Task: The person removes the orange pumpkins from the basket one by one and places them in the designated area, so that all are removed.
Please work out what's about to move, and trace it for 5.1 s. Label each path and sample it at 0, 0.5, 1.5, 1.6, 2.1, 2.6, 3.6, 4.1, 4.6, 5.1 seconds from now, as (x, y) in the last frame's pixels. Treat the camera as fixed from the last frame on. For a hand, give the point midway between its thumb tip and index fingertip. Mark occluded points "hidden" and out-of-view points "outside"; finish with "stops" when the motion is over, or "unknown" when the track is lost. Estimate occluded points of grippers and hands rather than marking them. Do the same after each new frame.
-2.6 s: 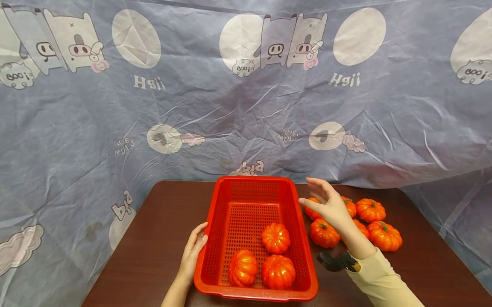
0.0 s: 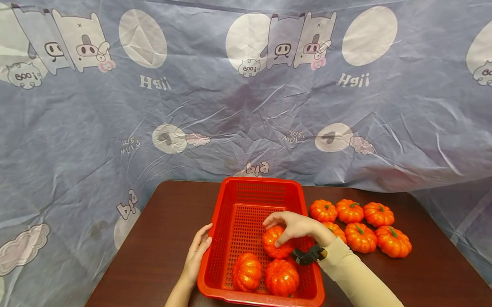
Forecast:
orange pumpkin: (278, 241) (277, 229) (306, 212) (309, 212) (328, 223) (342, 239) (341, 267) stops
right hand: (275, 235) (279, 223) (314, 211) (318, 211) (337, 224) (352, 236) (349, 265) (347, 267) (351, 267) (358, 245)

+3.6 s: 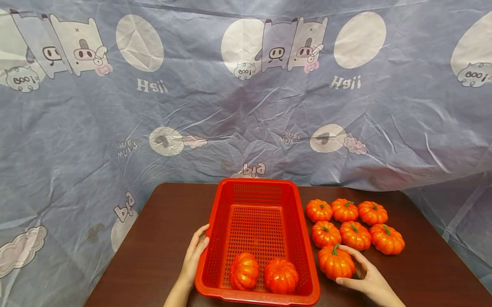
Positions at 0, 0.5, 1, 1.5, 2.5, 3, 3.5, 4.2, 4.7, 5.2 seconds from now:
right hand: (344, 262) (342, 264) (346, 264) (352, 242) (298, 207) (267, 216) (250, 231) (247, 254) (250, 264) (255, 263)

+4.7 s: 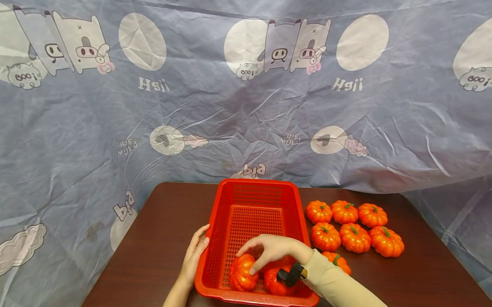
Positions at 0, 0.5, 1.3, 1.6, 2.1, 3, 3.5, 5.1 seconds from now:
orange pumpkin: (244, 272) (247, 272) (243, 240) (259, 223) (298, 202) (357, 208) (370, 225) (381, 264)
right hand: (250, 265) (255, 264) (254, 233) (271, 218) (313, 201) (371, 210) (384, 225) (398, 261)

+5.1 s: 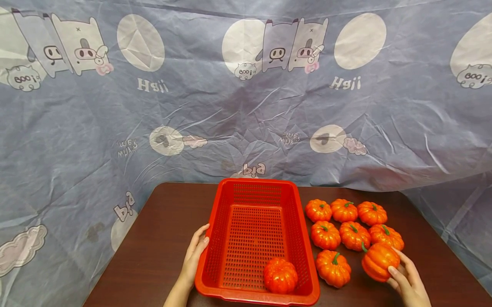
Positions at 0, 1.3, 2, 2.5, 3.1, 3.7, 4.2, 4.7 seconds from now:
orange pumpkin: (381, 262) (373, 272) (372, 270) (370, 269) (368, 266) stops
right hand: (398, 258) (386, 273) (385, 271) (380, 270) (382, 265) (368, 236) (334, 218) (301, 229)

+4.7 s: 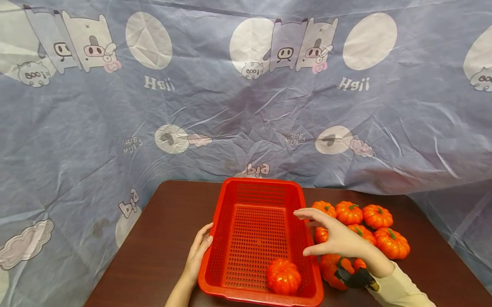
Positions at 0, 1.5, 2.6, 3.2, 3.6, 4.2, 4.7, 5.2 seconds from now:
orange pumpkin: (284, 277) (284, 277) (282, 275) (279, 263) (294, 247) (325, 236) (353, 237) (380, 243)
right hand: (306, 231) (287, 278) (287, 274) (285, 258) (302, 243) (336, 229) (365, 233) (393, 240)

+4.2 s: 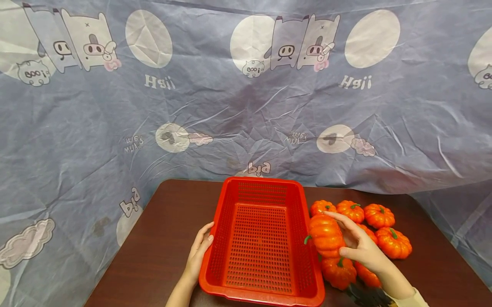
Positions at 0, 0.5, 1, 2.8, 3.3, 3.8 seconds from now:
orange pumpkin: (326, 235) (354, 237) (382, 243) hidden (418, 281) hidden
right hand: (337, 229) (367, 233) (396, 240) unknown

